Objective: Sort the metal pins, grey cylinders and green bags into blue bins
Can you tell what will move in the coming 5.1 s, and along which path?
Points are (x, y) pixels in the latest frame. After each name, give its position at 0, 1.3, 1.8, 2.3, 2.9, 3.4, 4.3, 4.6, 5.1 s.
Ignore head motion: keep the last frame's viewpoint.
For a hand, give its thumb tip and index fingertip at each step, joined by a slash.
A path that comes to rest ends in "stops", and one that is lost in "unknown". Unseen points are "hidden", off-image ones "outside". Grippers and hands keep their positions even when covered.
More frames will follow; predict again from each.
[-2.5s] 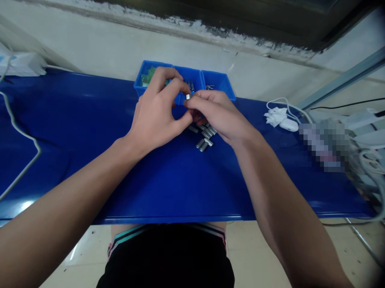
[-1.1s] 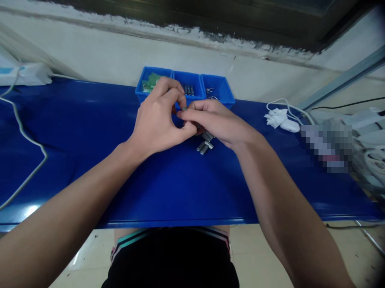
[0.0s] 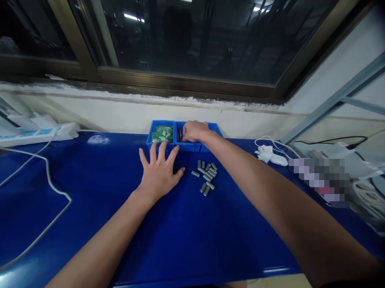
grey cylinder: hidden hidden hidden hidden hidden hidden (191, 152) (186, 144) (189, 135)
left hand: (181, 166)/(177, 147) (186, 168)/(184, 148) (190, 175)/(187, 150) (215, 206)/(212, 176) (202, 188)/(203, 176) (189, 187)/(195, 177) (191, 152)/(189, 159) (185, 145)/(186, 151) (187, 173)/(187, 167)

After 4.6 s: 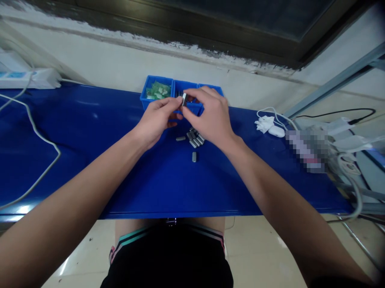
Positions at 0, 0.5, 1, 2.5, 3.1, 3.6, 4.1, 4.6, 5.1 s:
grey cylinder: (184, 99) (188, 95) hidden (198, 82) (195, 77) (191, 95) hidden hidden hidden
left hand: (183, 99)/(183, 108) (183, 134)/(183, 129) (187, 138)/(182, 133) (189, 143)/(184, 132) stops
right hand: (186, 106)/(179, 94) (188, 100)/(187, 100) unknown

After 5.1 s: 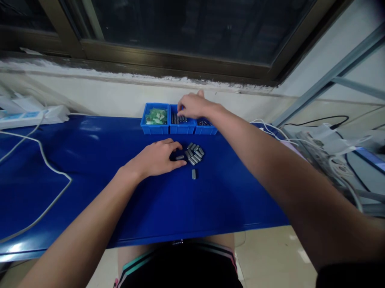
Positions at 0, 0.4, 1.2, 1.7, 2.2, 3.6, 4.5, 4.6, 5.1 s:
grey cylinder: (179, 158) (179, 155) (181, 135) (181, 138) (180, 140) (181, 137) (181, 137) (181, 138) (183, 116)
left hand: (185, 161)/(181, 150) (176, 154)/(177, 154) (180, 136)/(180, 140) (188, 139)/(178, 142) (184, 136)/(182, 141) (188, 138)/(178, 142) (189, 139)/(180, 143) (188, 138)/(180, 144) (191, 150)/(188, 149)
right hand: (179, 116)/(180, 116) (186, 132)/(185, 135) (181, 142)/(180, 131) (182, 143)/(179, 135) (179, 144)/(177, 135) (183, 143)/(178, 137) (182, 143)/(177, 137) (182, 144)/(176, 137) (182, 118)/(182, 116)

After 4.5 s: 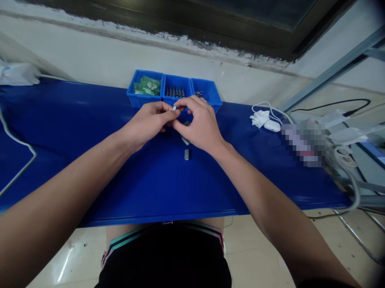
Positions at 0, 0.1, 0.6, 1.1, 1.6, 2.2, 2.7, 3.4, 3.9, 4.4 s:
grey cylinder: (175, 109) (176, 110) (181, 86) hidden hidden hidden hidden hidden hidden hidden
left hand: (185, 112)/(174, 117) (184, 110)/(174, 117) (187, 126)/(184, 125) (188, 157)/(191, 147) (189, 158)/(191, 148) (192, 154)/(192, 143) stops
right hand: (177, 118)/(171, 110) (176, 119)/(170, 110) (178, 88)/(178, 87) (178, 100)/(177, 94) (183, 99)/(178, 97) (182, 101)/(184, 95) (182, 97)/(184, 94) (173, 97)/(178, 94) (174, 98)/(171, 98) (164, 91)/(165, 88)

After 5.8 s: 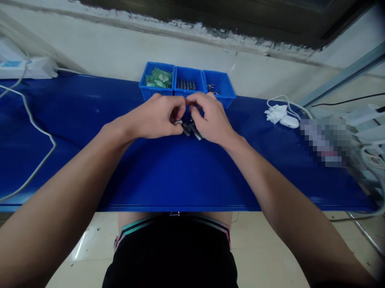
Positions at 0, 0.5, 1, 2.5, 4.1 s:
grey cylinder: (178, 122) (186, 104) (189, 103) (188, 109) (198, 83)
left hand: (177, 128)/(177, 121) (186, 109)/(178, 98) (193, 105)/(179, 102) (196, 105)/(178, 101) (197, 113)/(189, 119)
right hand: (190, 109)/(182, 110) (180, 117)/(183, 104) (180, 112)/(187, 103) (180, 116)/(185, 103) (200, 89)/(198, 85)

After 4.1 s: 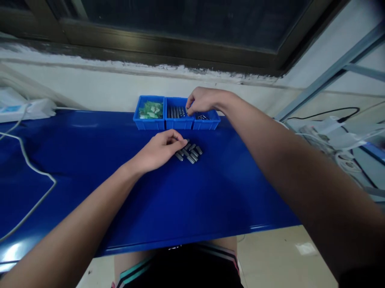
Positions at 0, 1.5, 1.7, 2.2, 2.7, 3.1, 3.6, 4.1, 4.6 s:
grey cylinder: hidden hidden hidden (200, 153) (201, 153) (203, 154) (184, 110) (182, 112) hidden
left hand: (189, 142)/(182, 146) (194, 159)/(188, 144) (191, 163)/(191, 146) (185, 157)/(190, 149) (185, 157)/(190, 149) (184, 158)/(190, 148) (184, 158)/(189, 147) (184, 158)/(189, 147) (185, 158)/(189, 143)

